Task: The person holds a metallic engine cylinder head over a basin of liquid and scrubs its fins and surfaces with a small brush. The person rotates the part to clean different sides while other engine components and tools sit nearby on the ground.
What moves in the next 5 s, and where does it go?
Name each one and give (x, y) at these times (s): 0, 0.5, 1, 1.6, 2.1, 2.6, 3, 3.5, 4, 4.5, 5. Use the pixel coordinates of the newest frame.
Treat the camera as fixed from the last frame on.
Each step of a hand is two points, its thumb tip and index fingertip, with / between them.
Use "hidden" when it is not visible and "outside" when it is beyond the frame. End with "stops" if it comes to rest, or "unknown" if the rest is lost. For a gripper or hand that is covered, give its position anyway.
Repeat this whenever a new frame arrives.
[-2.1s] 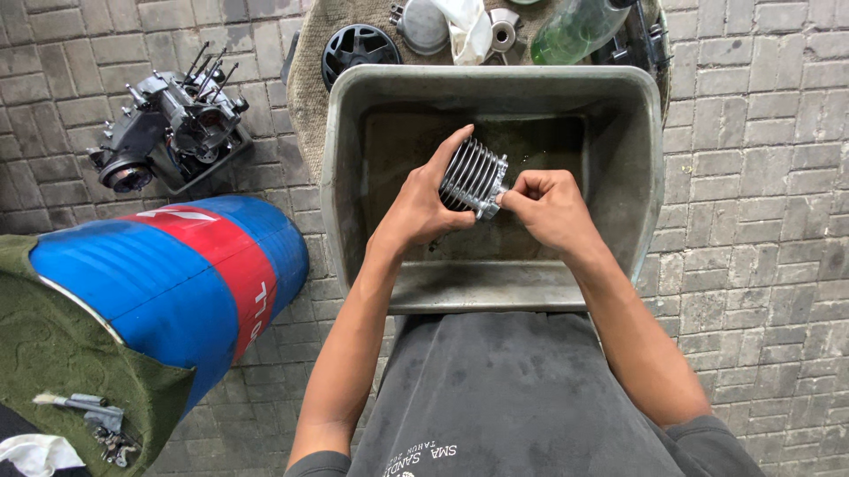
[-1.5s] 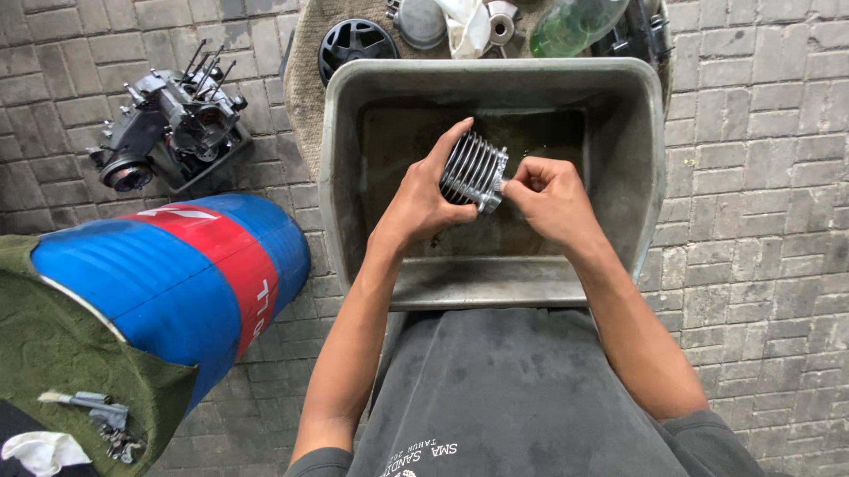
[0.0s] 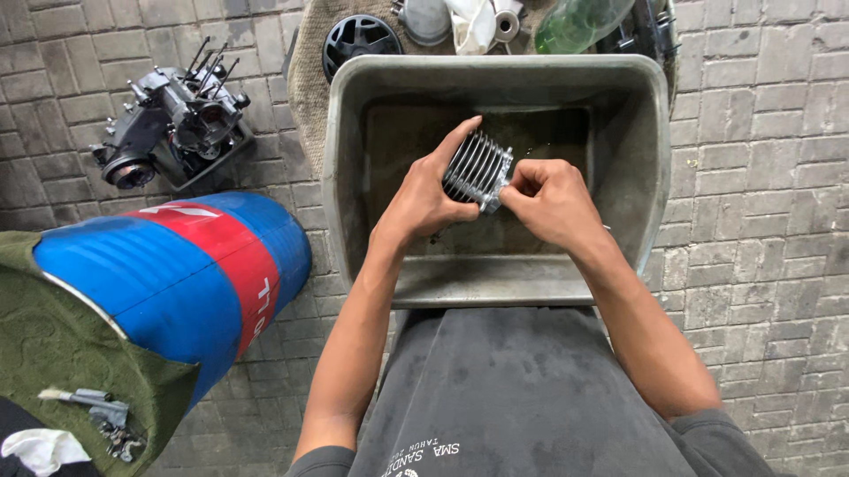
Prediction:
small thin metal-handled brush: hidden (559, 203) (564, 199) (566, 200) (569, 188) (543, 196) (536, 202) (541, 213) (555, 203) (565, 194) (566, 194)
left hand: (476, 218)/(479, 122) (475, 216)/(476, 121) (481, 217)/(476, 123) (478, 215)/(483, 122) (471, 214)/(481, 120) (481, 218)/(466, 103) (488, 208)/(473, 120) (497, 208)/(476, 121) stops
right hand: (507, 193)/(511, 201) (506, 190)/(511, 197) (513, 183)/(516, 190) (518, 193)/(530, 204) (510, 184)/(520, 192) (516, 188)/(514, 181) (506, 188)/(503, 183) (509, 194)/(504, 193) (511, 186)/(508, 184) (516, 188)/(511, 190) (516, 191)/(517, 198)

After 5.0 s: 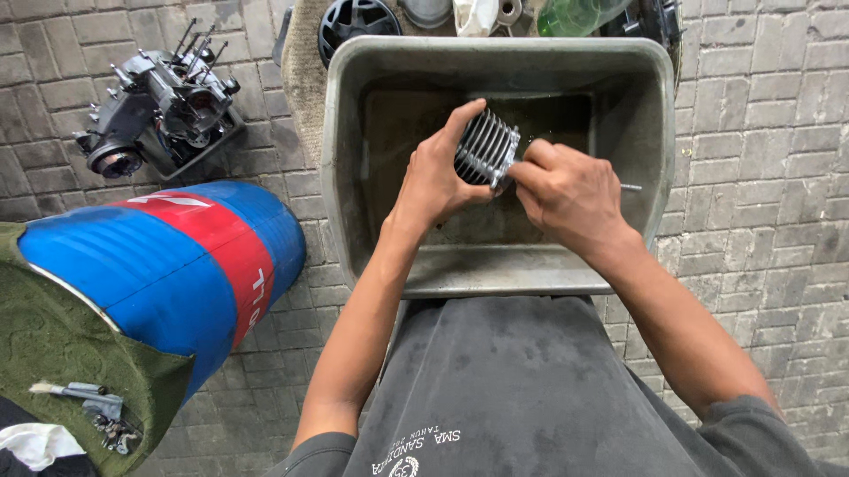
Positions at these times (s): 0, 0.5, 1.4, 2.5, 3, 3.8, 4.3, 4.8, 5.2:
right hand: (522, 176)/(523, 184) (522, 175)/(516, 173) (521, 178)/(513, 171) (516, 181)/(507, 180) (521, 178)/(512, 171) stops

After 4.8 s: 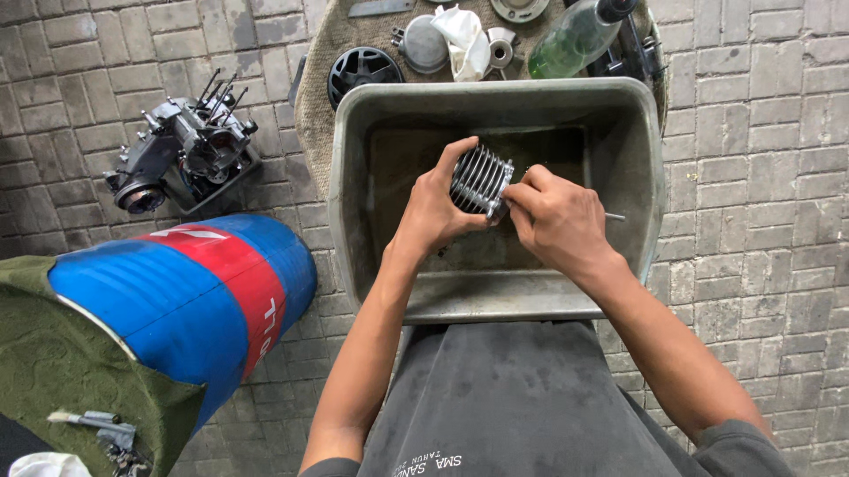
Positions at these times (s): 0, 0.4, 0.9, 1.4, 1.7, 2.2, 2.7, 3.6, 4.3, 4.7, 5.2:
right hand: (515, 203)/(509, 200) (517, 204)/(510, 200) (518, 198)/(513, 194) (516, 207)/(508, 199) (533, 193)/(528, 183) (507, 207)/(507, 210) (512, 202)/(515, 208) (511, 199)/(513, 205) (510, 200)/(512, 205) (509, 202)/(510, 207) (513, 197)/(515, 201)

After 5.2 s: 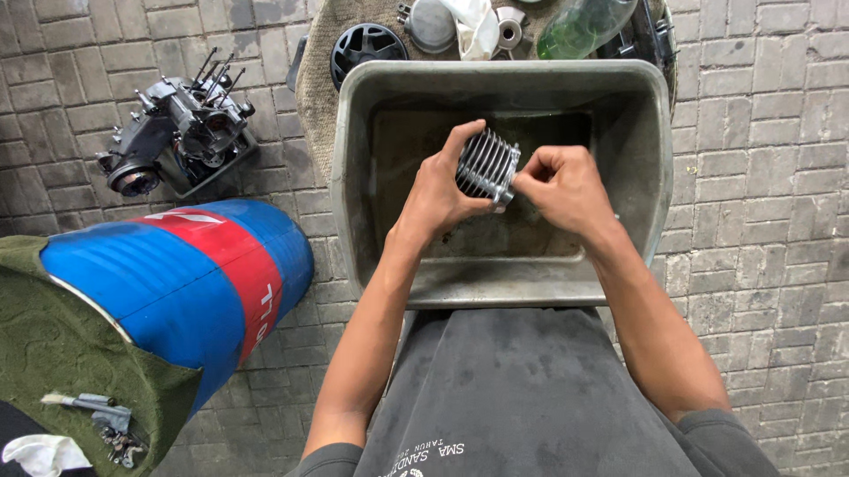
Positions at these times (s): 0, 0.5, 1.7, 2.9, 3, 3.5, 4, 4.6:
right hand: (519, 182)/(520, 186) (514, 178)/(520, 185) (511, 184)/(523, 188) (545, 160)/(550, 167) (534, 178)/(537, 182) (512, 184)/(523, 190) (512, 184)/(525, 188) (527, 170)/(534, 171)

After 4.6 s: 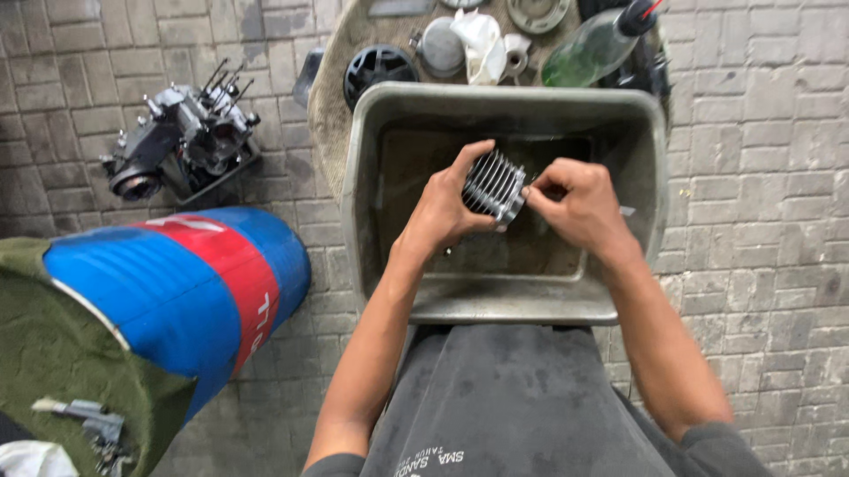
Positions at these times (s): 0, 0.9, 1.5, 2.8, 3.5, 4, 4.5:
finned metal engine cylinder: (495, 187) (478, 212) (478, 212) (477, 212) (478, 212) (476, 210) (485, 203)
small thin metal-handled brush: (573, 199) (556, 220) (545, 233) (522, 231) (521, 229) hidden hidden
left hand: (498, 228)/(495, 142) (489, 233)/(478, 163) (487, 202)/(477, 163) (488, 199)/(476, 162) (487, 198)/(476, 160) (488, 200)/(477, 159) (483, 220)/(476, 155)
right hand: (528, 192)/(534, 192) (516, 210)/(516, 204) (508, 220)/(508, 217) (501, 225)/(501, 230) (499, 222)/(499, 227) (496, 224)/(498, 230) (538, 221)/(533, 229)

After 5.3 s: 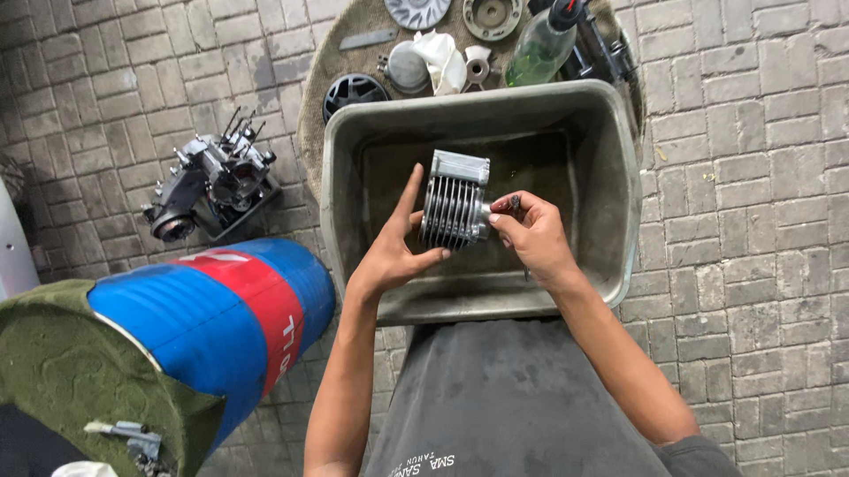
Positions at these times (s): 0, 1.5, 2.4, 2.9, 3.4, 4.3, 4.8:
finned metal engine cylinder: (455, 201) (469, 187) (464, 163) (469, 160) stops
left hand: (451, 253)/(422, 158) (472, 193)/(446, 145) (458, 138)/(443, 119) (466, 137)/(449, 118) (466, 135)/(450, 117) (470, 138)/(455, 118) (473, 138)/(458, 118)
right hand: (489, 217)/(494, 208) (495, 213)/(497, 214) (492, 181)/(489, 184) (496, 178)/(493, 181) (497, 184)/(495, 187) (494, 183)/(494, 188) (492, 189)/(494, 194)

